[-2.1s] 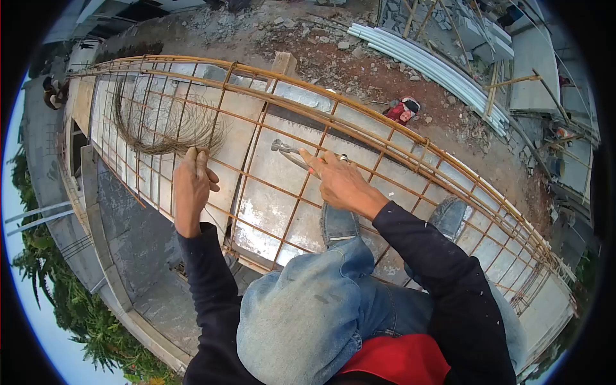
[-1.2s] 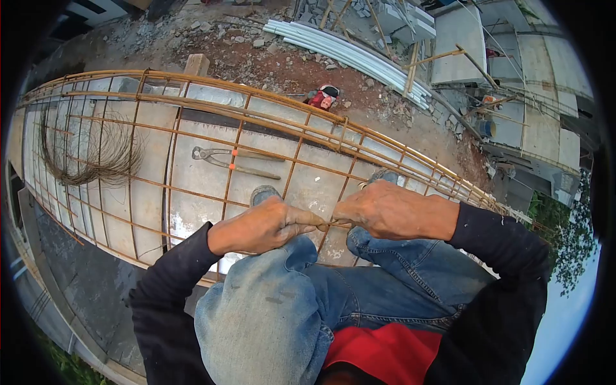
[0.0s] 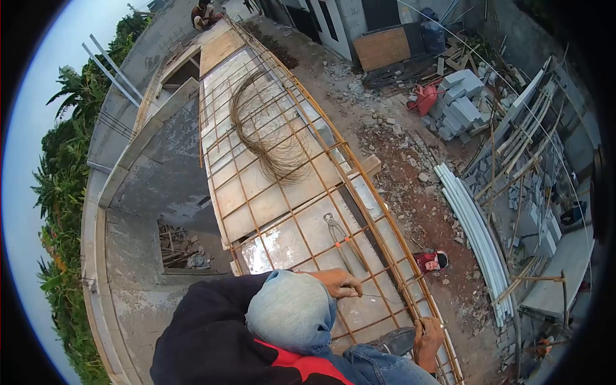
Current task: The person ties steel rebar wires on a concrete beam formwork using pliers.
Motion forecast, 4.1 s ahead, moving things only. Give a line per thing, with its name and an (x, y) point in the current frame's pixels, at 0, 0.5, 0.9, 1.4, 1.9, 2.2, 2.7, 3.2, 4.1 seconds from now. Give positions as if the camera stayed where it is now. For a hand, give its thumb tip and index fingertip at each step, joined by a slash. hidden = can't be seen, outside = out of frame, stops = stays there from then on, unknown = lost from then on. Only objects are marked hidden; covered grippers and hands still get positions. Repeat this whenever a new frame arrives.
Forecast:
single strand of tie wire: (371, 296) (370, 312) (366, 304) (367, 304) (368, 308) (333, 261) (337, 226) hidden hidden
left hand: (357, 294)/(362, 292) (355, 312)/(356, 309) (350, 306)/(354, 304) (349, 303)/(352, 302) (349, 309)/(348, 310) (321, 270)/(314, 274) (322, 226)/(313, 230) (315, 115)/(317, 113) (351, 142)/(346, 140)
right hand: (421, 323)/(423, 321) (423, 319)/(424, 317) (424, 319)/(425, 317) (419, 302)/(429, 291) (414, 300)/(427, 296) (414, 300)/(427, 297) (414, 299)/(428, 298) (465, 255)/(470, 261) (321, 218)/(323, 226)

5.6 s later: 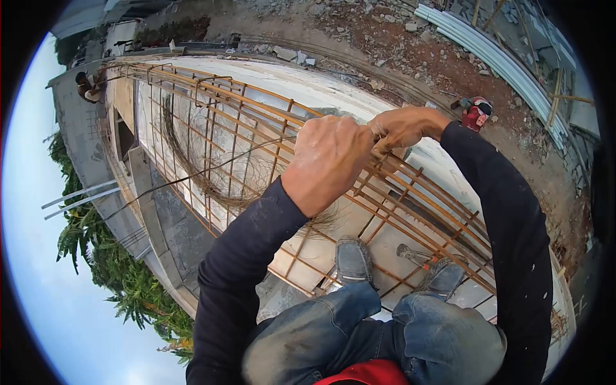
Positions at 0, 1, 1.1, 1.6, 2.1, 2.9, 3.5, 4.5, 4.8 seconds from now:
single strand of tie wire: (269, 143) (387, 145) (389, 145) (390, 152) stops
left hand: (355, 143)/(351, 145) (375, 148)/(365, 142) (378, 148)/(368, 143) (381, 152)/(370, 149) (380, 154)/(371, 150) (390, 144)/(384, 140) (387, 145)/(387, 138) (384, 149)/(377, 143) (385, 149)/(378, 144)
right hand: (377, 154)/(381, 155) (399, 139)/(403, 133) (402, 141)/(408, 136) (401, 172)/(400, 170) (397, 136)/(396, 136) (402, 165)/(404, 169) (390, 173)/(400, 168) (399, 155)/(398, 154) (397, 162)/(398, 161)

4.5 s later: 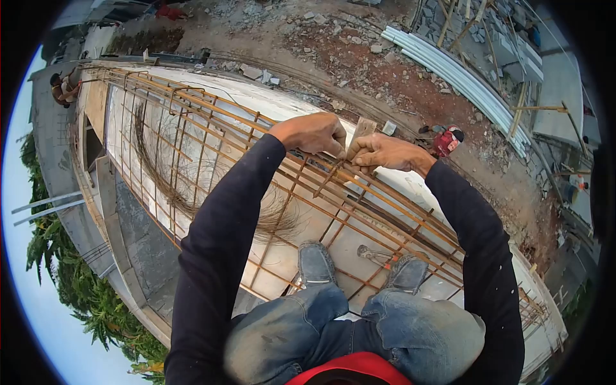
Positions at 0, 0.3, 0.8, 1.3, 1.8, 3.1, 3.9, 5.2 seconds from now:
steel pincer pliers with orange bands: (387, 260) (387, 260) (387, 260) (387, 260) (387, 260) (387, 260) (387, 260) (339, 244)
single strand of tie wire: (345, 157) (343, 159) (346, 158) (345, 157) (346, 157) (344, 160) hidden (267, 127)
left hand: (340, 157)/(335, 153) (342, 157)/(335, 153) (342, 157)/(335, 154) (344, 158)/(336, 154) (344, 157)/(337, 154) (410, 83)/(409, 72) (362, 264)/(369, 253) (239, 137)/(259, 117)
right hand: (354, 162)/(353, 162) (352, 169)/(354, 169) (354, 167)/(358, 170) (355, 156)/(353, 152) (354, 159)/(356, 154) (345, 155)/(360, 152) (340, 166)/(333, 148) (294, 306)/(298, 276)

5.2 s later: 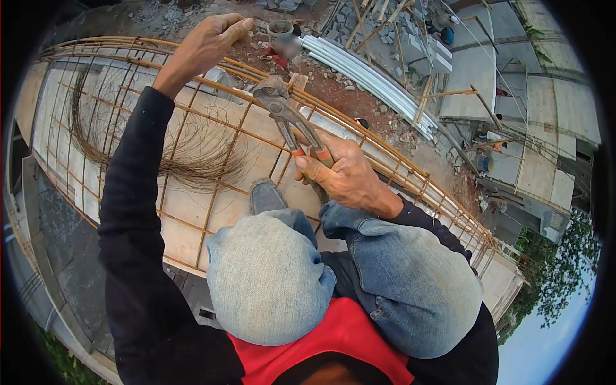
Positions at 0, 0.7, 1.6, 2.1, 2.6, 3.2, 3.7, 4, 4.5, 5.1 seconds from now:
steel pincer pliers with orange bands: (303, 146) (333, 92) (331, 87) (342, 97) (344, 97) (333, 96) (341, 85) (337, 79) (345, 76) (333, 80)
single strand of tie wire: (265, 24) hidden (297, 100) (298, 99) (327, 89) (365, 79) hidden hidden hidden hidden
left hand: (250, 20)/(252, 24) (281, 99)/(265, 90) (285, 105)/(276, 108) (292, 98)/(274, 108) (300, 42)/(282, 49) (346, 79)/(330, 87) (340, 93)/(326, 91) (337, 78)/(329, 80) (349, 67)/(329, 61) (340, 67)/(338, 75)
right hand: (296, 162)/(290, 139) (342, 81)/(319, 68) (329, 65)/(311, 60) (336, 76)/(335, 68) (337, 76)/(336, 71) (342, 77)/(342, 74) (344, 74)/(336, 64) (347, 56)/(327, 44) (357, 56)/(344, 48) (351, 51)/(333, 36)

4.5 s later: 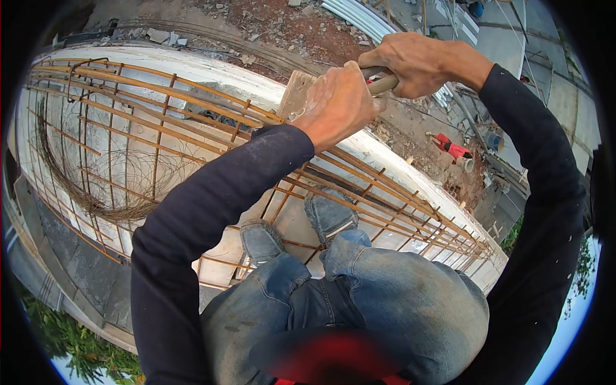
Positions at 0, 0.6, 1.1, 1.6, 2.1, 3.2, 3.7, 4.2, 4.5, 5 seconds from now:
steel pincer pliers with orange bands: (368, 85) (340, 88) (369, 81) (362, 95) (355, 75) (213, 284) (204, 250) (209, 247) (205, 259) (201, 267)
single strand of tie wire: hidden hidden hidden (425, 117) hidden hidden hidden hidden (208, 274) (228, 288)
left hand: (378, 101)/(349, 79) (365, 98)/(360, 108) (383, 99)/(363, 90) (395, 117)/(376, 107) (402, 100)/(378, 79) (233, 287)/(248, 277) (176, 239)/(184, 224) (168, 234)/(178, 232) (164, 237)/(172, 237) (147, 224)/(153, 214)
right hand: (395, 81)/(376, 65) (385, 65)/(362, 43) (415, 93)/(394, 65) (400, 84)/(404, 74) (407, 64)/(394, 13) (254, 316)/(233, 284) (231, 273)/(221, 237) (235, 263)/(225, 226) (241, 278)/(220, 231) (244, 289)/(214, 244)

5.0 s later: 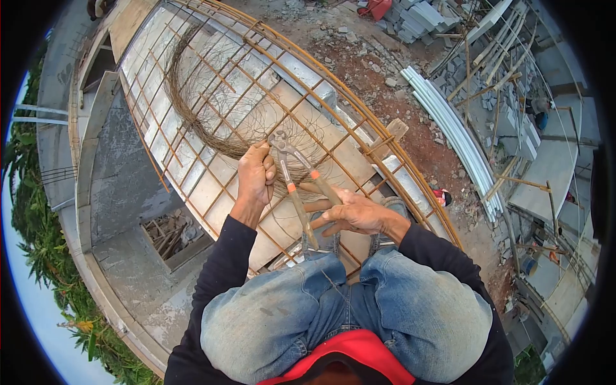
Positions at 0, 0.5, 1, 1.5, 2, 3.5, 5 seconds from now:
steel pincer pliers with orange bands: (302, 181) (293, 182) (292, 184) (290, 188) (284, 187) (245, 179) (265, 171)
curved bundle of thin tie wires: (210, 140) (210, 140) (210, 140) (208, 138) (172, 154) (167, 102) (167, 102)
single strand of tie wire: (289, 236) (243, 210) (333, 239) hidden hidden (312, 160) (294, 123)
left hand: (264, 142)/(274, 139) (244, 144)/(239, 149) (325, 250)/(326, 244) (224, 128)/(199, 145) (157, 126)/(158, 129) (237, 162)/(245, 161) (266, 166)/(258, 162)
right hand: (325, 217)/(309, 185) (306, 200)/(307, 166) (340, 240)/(334, 235) (304, 213)/(301, 208) (345, 219)/(324, 213) (325, 156)/(315, 159) (391, 138)/(385, 122)

